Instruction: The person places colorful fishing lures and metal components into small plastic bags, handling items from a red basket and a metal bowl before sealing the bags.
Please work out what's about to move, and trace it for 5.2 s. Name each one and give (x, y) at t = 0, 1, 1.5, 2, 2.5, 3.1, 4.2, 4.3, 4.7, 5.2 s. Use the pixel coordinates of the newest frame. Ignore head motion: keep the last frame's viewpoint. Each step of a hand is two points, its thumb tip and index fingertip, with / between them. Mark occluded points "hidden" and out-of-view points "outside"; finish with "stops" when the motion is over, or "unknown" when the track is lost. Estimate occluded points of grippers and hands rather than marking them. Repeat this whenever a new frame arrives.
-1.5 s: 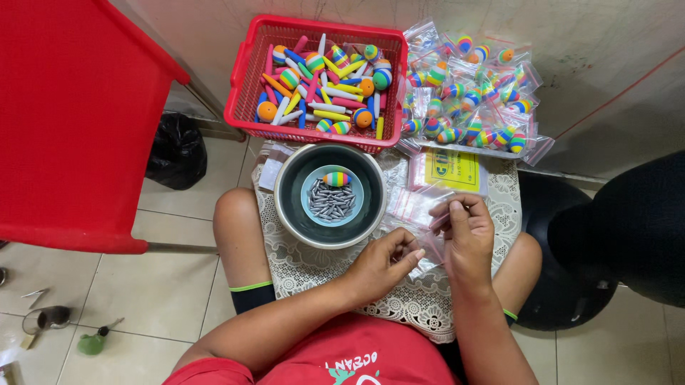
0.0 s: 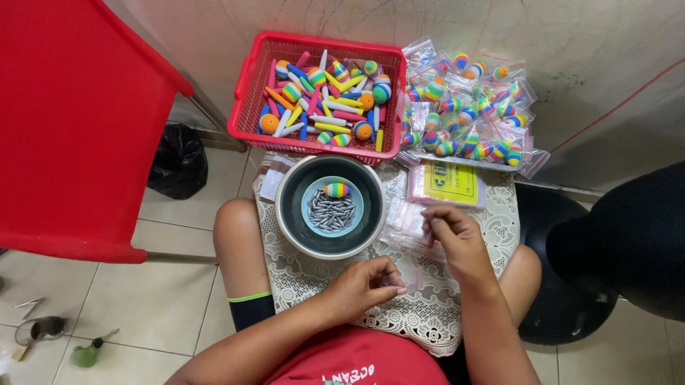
small clear zip bag: (407, 275) (407, 281) (403, 282) (400, 264) (379, 219) (375, 222) (375, 215) (377, 219) (379, 227) (369, 221)
left hand: (405, 292)/(396, 286) (400, 289)/(403, 287) (400, 289)/(404, 283) (395, 273)/(401, 271) (379, 229)/(385, 224) (366, 217)/(382, 218) (361, 210)/(370, 208) (362, 213)/(371, 211) (364, 217)/(373, 225) (370, 220)/(370, 213)
right hand: (432, 219)/(423, 215) (389, 196)/(388, 165) (402, 194)/(403, 182) (439, 210)/(427, 208) (398, 218)/(400, 197) (396, 219)/(397, 216) (401, 211)/(396, 222) (401, 213)/(396, 226) (401, 213)/(400, 244) (407, 210)/(395, 224)

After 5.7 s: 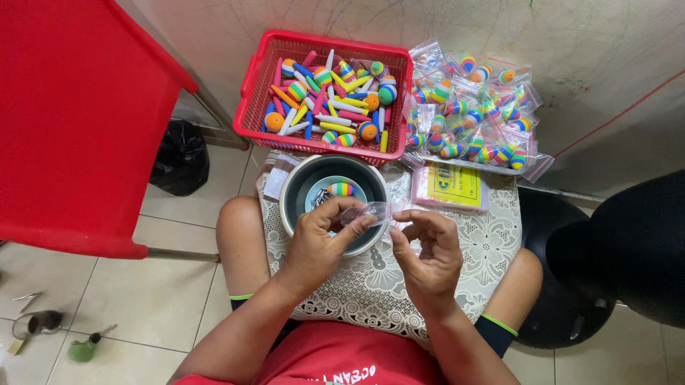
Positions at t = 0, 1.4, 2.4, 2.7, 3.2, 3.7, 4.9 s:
left hand: (371, 218)/(368, 208) (375, 226)/(373, 218) (366, 223)/(368, 217) (366, 223)/(366, 218) (357, 221)/(356, 218) (350, 215)/(349, 212) (346, 213)/(344, 202)
right hand: (396, 232)/(415, 215) (400, 226)/(413, 213) (389, 231)/(392, 223) (387, 232)/(386, 224) (388, 231)/(384, 225) (388, 232)/(384, 227) (390, 227)/(383, 219)

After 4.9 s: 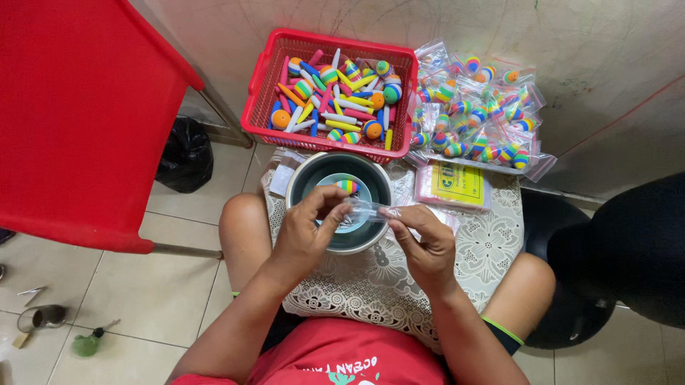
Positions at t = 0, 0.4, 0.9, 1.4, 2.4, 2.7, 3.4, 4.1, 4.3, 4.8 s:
small clear zip bag: (362, 211) (369, 221) (369, 218) (363, 222) (360, 225) (362, 224) (366, 224) (363, 225) (359, 230) (327, 201)
left hand: (351, 207)/(350, 197) (375, 223)/(382, 199) (375, 225)/(374, 201) (375, 229)/(371, 204) (375, 241)/(375, 204) (372, 236)/(369, 217) (374, 233)/(375, 212) (376, 233)/(374, 206) (375, 233)/(375, 210) (341, 205)/(332, 176)
right hand: (395, 221)/(388, 214) (371, 242)/(366, 217) (380, 238)/(373, 217) (373, 242)/(364, 220) (374, 236)/(366, 220) (373, 237)/(363, 228) (379, 240)/(368, 228) (369, 247)/(360, 227) (372, 244)/(365, 228) (392, 209)/(387, 202)

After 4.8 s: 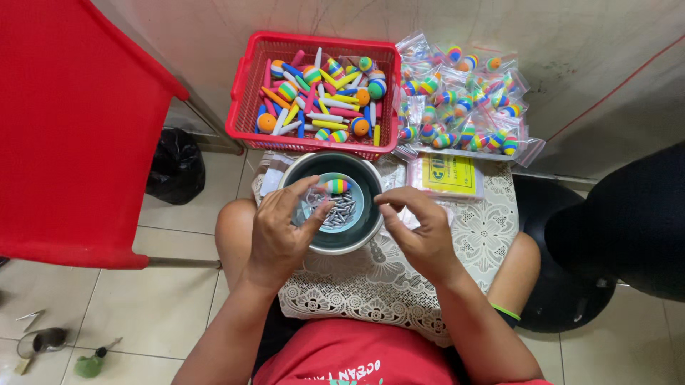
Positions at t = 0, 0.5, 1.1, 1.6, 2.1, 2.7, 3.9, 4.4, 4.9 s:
small clear zip bag: (316, 203) (320, 205) (319, 205) (322, 202) (331, 204) (331, 200) (346, 209) (351, 208) (345, 207)
rainbow-striped oval fishing float: (337, 186) hidden hidden hidden hidden (361, 184) (351, 204) (345, 211) (333, 209)
left hand: (330, 206)/(318, 178) (338, 209)/(327, 177) (339, 206)/(329, 173) (344, 209)/(334, 174) (349, 214)/(338, 178) (346, 210)/(335, 174) (361, 216)/(356, 178) (358, 227)/(343, 177) (355, 219)/(343, 173)
right hand: (382, 207)/(376, 200) (334, 203)/(336, 190) (330, 195)/(332, 186) (326, 195)/(329, 183) (325, 194)/(319, 181) (351, 195)/(358, 175) (357, 215)/(361, 200) (370, 215)/(361, 213) (368, 225)/(359, 222)

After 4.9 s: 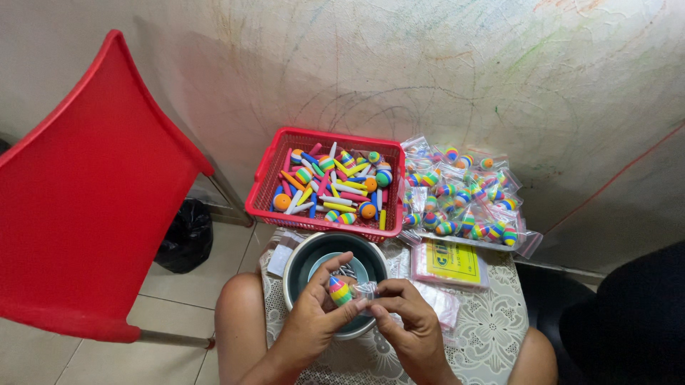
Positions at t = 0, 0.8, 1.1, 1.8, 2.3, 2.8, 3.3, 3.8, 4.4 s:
small clear zip bag: (352, 291) (356, 294) (357, 297) (361, 302) (356, 307) (366, 307) stops
rainbow-striped oval fishing float: (340, 292) (345, 292) (346, 294) (356, 310) (352, 313) (361, 314) (353, 311) stops
left hand: (362, 304)/(352, 257) (358, 299)/(352, 264) (358, 301)/(351, 263) (361, 291)/(355, 303) (359, 291)/(353, 300) (368, 300)/(363, 308) (368, 301)/(370, 293) (371, 298)/(369, 300) (372, 300)/(372, 301)

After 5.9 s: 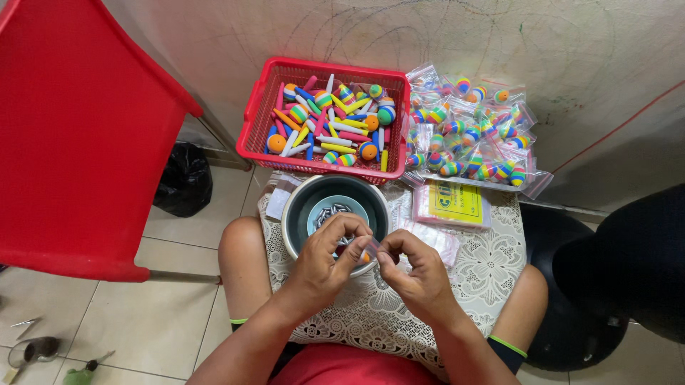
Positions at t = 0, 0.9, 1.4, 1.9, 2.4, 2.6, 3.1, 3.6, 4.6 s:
small clear zip bag: (366, 250) (369, 252) (371, 247) (367, 254) (371, 251) (374, 247) (379, 247) (380, 244) (392, 245)
rainbow-striped oval fishing float: (356, 256) (359, 260) (362, 249) (360, 254) (363, 249) (365, 243) (369, 244) (372, 244) (386, 245)
left hand: (367, 240)/(367, 242) (365, 240)/(363, 242) (383, 260)/(371, 249) (379, 263)/(371, 257) (382, 257)/(378, 250) (381, 253)/(377, 242) (384, 253)/(381, 241) (388, 257)/(385, 236) (393, 261)/(388, 232)
right hand: (379, 255)/(384, 261) (384, 257)/(383, 254) (393, 246)/(389, 249) (384, 257)/(386, 258) (387, 255)/(388, 256) (395, 249)/(392, 254) (405, 245)/(395, 252) (399, 250)/(399, 249) (404, 249)/(401, 247)

